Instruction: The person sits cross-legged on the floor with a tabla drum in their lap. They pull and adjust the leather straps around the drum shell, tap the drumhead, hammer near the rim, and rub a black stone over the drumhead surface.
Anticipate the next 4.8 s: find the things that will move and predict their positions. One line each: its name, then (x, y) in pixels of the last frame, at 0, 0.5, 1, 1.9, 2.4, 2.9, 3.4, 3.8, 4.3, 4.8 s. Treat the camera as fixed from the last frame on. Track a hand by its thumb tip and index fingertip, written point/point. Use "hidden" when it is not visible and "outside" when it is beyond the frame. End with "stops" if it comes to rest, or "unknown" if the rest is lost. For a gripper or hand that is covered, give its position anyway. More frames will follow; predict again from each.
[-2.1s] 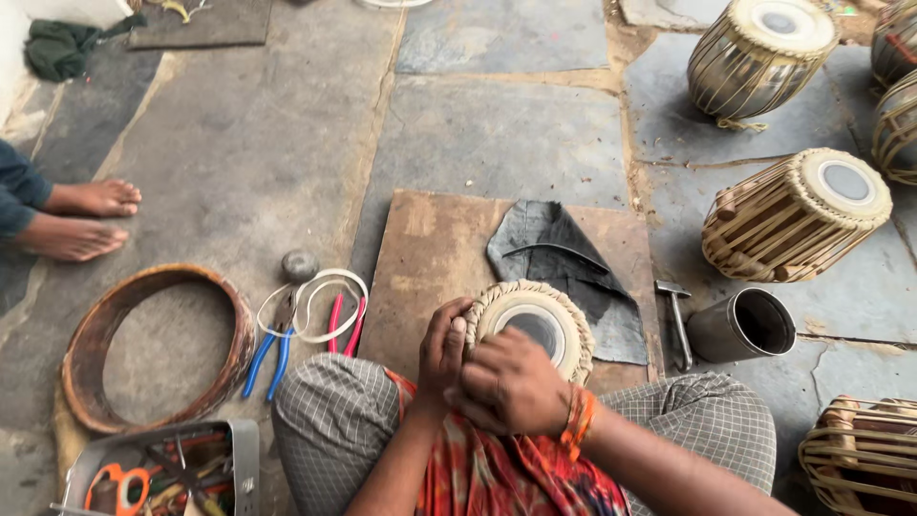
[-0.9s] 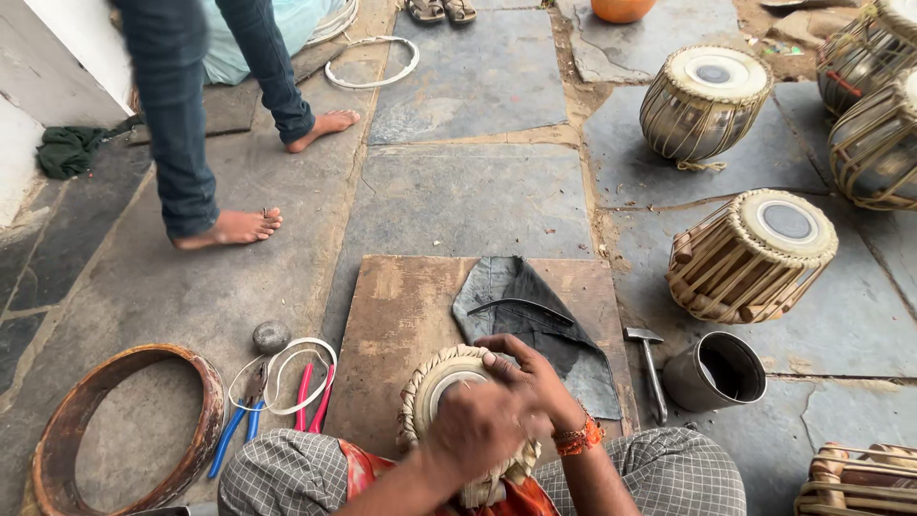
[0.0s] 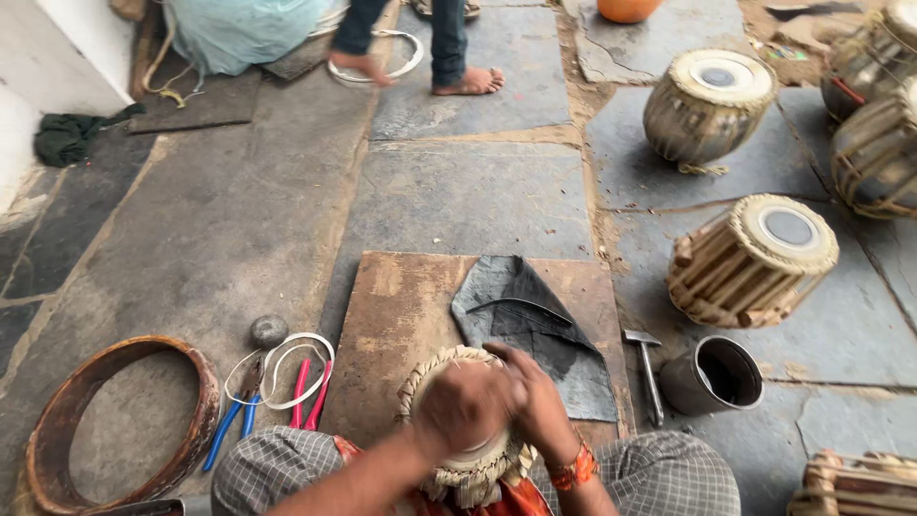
small tabla drum with leather straps: (466, 427) (460, 425) (443, 395) (470, 428) (479, 417) (470, 399) (485, 420) (486, 431) (480, 422) (482, 446)
left hand: (505, 368)/(496, 369) (487, 348)/(476, 353) (514, 405)/(493, 400) (502, 365)/(500, 357) (502, 340)/(495, 329) (509, 336)/(501, 338) (519, 350)/(511, 348) (518, 357)/(511, 350) (541, 393)/(531, 392) (518, 374)/(515, 363)
right hand: (496, 357)/(491, 339) (488, 346)/(480, 337) (489, 346)/(484, 341) (502, 352)/(497, 344) (512, 345)/(505, 336) (514, 343)/(504, 339) (519, 350)/(511, 346) (518, 354)/(510, 348) (518, 360)/(507, 352) (518, 364)/(508, 357)

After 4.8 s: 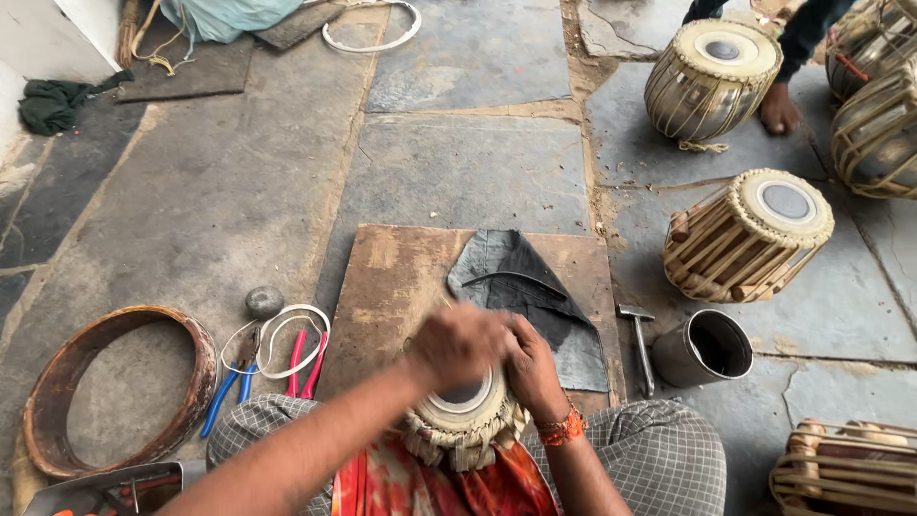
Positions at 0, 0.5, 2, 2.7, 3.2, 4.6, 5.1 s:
small tabla drum with leather straps: (460, 401) (457, 405) (440, 381) (442, 381) (449, 408) (439, 381) (447, 406)
left hand: (496, 334)/(494, 323) (510, 371)/(503, 357) (492, 344)/(485, 334) (511, 372)/(496, 358) (496, 349)/(474, 344) (488, 343)/(481, 343) (487, 349)/(480, 347)

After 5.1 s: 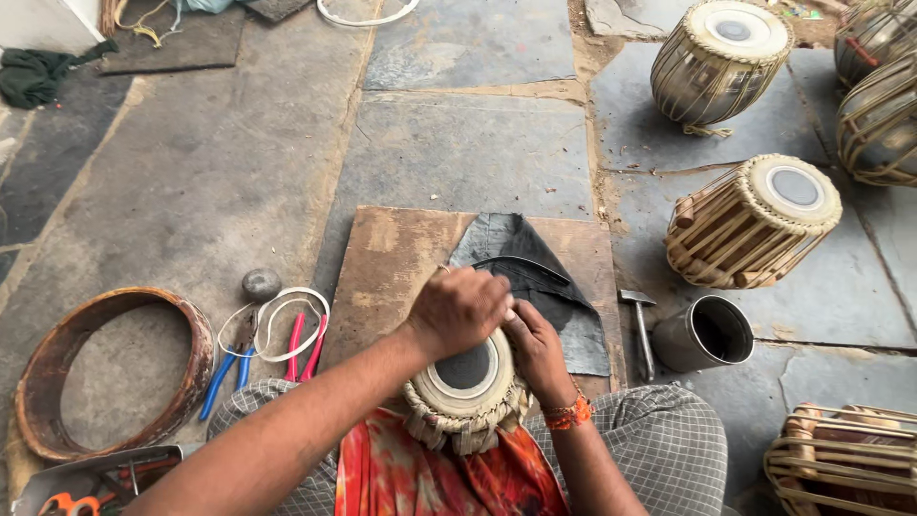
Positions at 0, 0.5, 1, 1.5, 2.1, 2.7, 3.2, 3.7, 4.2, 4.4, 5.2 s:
small tabla drum with leather straps: (464, 383) (453, 368) (469, 392) (459, 374) (473, 408) (472, 407) (448, 431) (436, 394) (413, 414) (428, 406) (420, 434)
left hand: (511, 325)/(504, 323) (536, 367)/(525, 359) (522, 337)/(510, 331) (532, 346)/(519, 343) (516, 332)/(499, 329) (547, 359)/(520, 343) (516, 364)/(515, 294) (428, 313)/(449, 329) (418, 317)/(440, 325) (425, 326)/(445, 340) (423, 326)/(442, 329)
right hand: (507, 313)/(494, 306) (501, 328)/(489, 318) (515, 324)/(498, 319) (510, 331)/(495, 325) (514, 334)/(498, 325) (518, 340)/(504, 332) (472, 400)/(496, 344) (360, 397)/(385, 392) (371, 375)/(393, 377) (357, 428)/(380, 420) (370, 412)/(401, 407)

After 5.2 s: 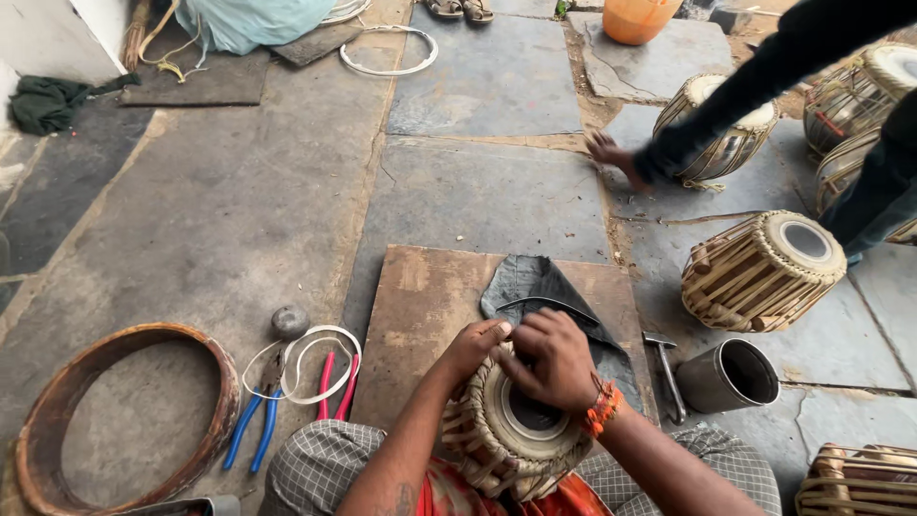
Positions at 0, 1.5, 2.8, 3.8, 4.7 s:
small tabla drum with leather straps: (516, 420) (534, 391) (534, 413) (536, 434) (594, 439)
left hand: (514, 316)/(529, 320) (525, 323)/(533, 334) (520, 320)/(519, 336) (508, 341)/(507, 328) (646, 380)/(640, 373)
right hand: (491, 389)/(521, 383) (473, 438)/(496, 418) (505, 385)/(521, 378) (516, 365)/(539, 362) (624, 374)/(605, 354)

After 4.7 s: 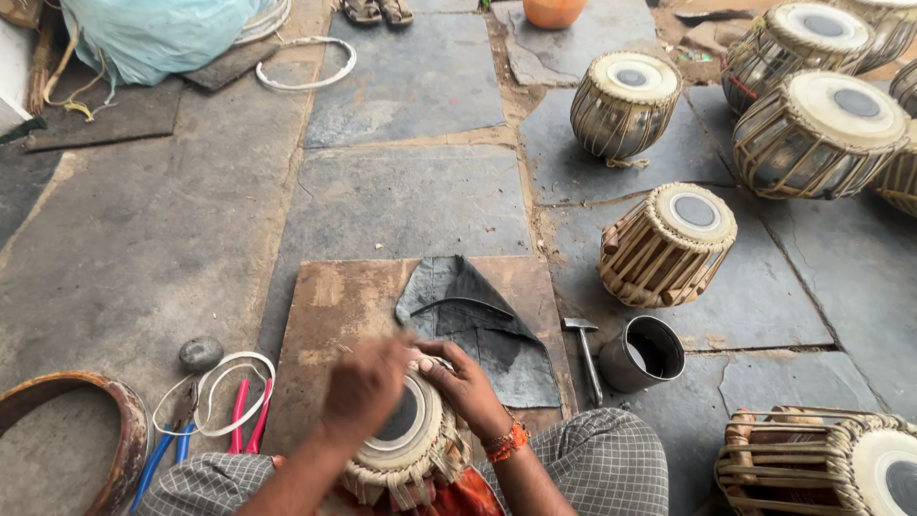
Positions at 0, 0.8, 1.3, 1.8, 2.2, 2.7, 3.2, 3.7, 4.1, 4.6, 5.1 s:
small tabla drum with leather straps: (401, 433) (395, 404) (420, 428) (412, 420) (378, 447) (321, 470) (358, 468) (387, 448) (397, 442) (415, 439) (422, 435)
smooth black stone: hidden hidden hidden hidden (282, 408) (284, 416) (297, 436) (279, 449) (287, 451) (279, 449) (288, 452)
left hand: (427, 372)/(421, 365) (462, 389)/(443, 388) (468, 375)/(447, 371) (491, 399)/(480, 408) (284, 331)/(293, 345) (316, 339)/(322, 352) (348, 370)/(348, 385) (332, 388)/(336, 394) (339, 391)/(353, 394) (337, 394)/(333, 401) (344, 394)/(358, 393)
right hand: (426, 367)/(419, 349) (433, 360)/(425, 344) (456, 350)/(445, 339) (456, 367)/(444, 349) outside/(398, 480) (420, 514)/(431, 405) outside/(377, 476) (378, 514)/(394, 457) outside/(383, 468) outside/(412, 444) (389, 515)/(376, 460)

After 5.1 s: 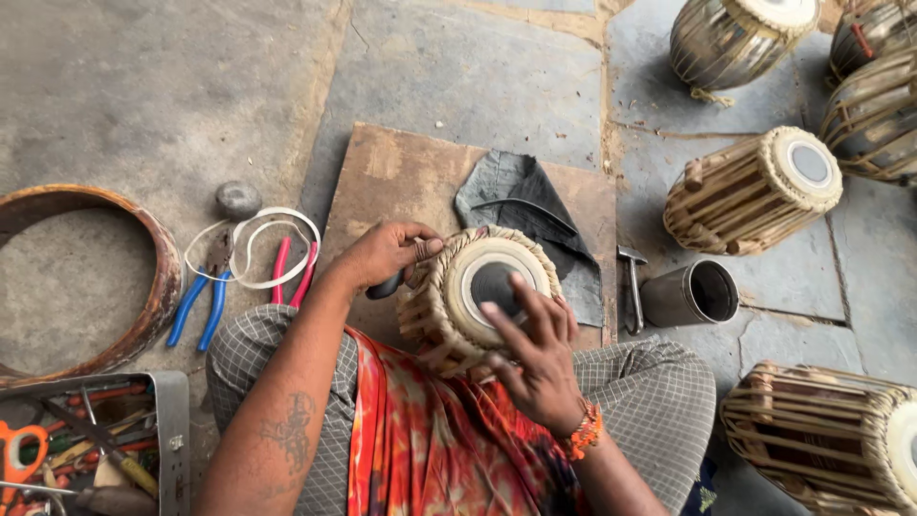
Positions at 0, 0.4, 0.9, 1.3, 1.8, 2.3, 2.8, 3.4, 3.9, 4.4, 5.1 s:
smooth black stone: (383, 285) (364, 245) (390, 245) (388, 248) (386, 251) stops
small steel hammer: (632, 285) (632, 285) (632, 285) (632, 285) (624, 257) (639, 247) (575, 313) (578, 324) (562, 321) stops
left hand: (447, 243)/(447, 248) (401, 188)/(401, 203) (416, 223)/(407, 213) (424, 211)/(424, 187) (448, 206)/(438, 161) (465, 249)/(466, 236) (495, 373)/(452, 307) (544, 371)/(532, 297) (499, 390)/(502, 329) (530, 368)/(499, 304) (534, 375)/(515, 314)
right hand: (488, 351)/(486, 304) (514, 345)/(531, 304) (516, 354)/(521, 297) (537, 331)/(526, 285) (651, 236)/(647, 247) (660, 258)/(670, 249) (595, 335)/(583, 322) (586, 347)/(580, 330) (573, 348)/(567, 331) (576, 347)/(569, 330) (583, 348)/(570, 331)

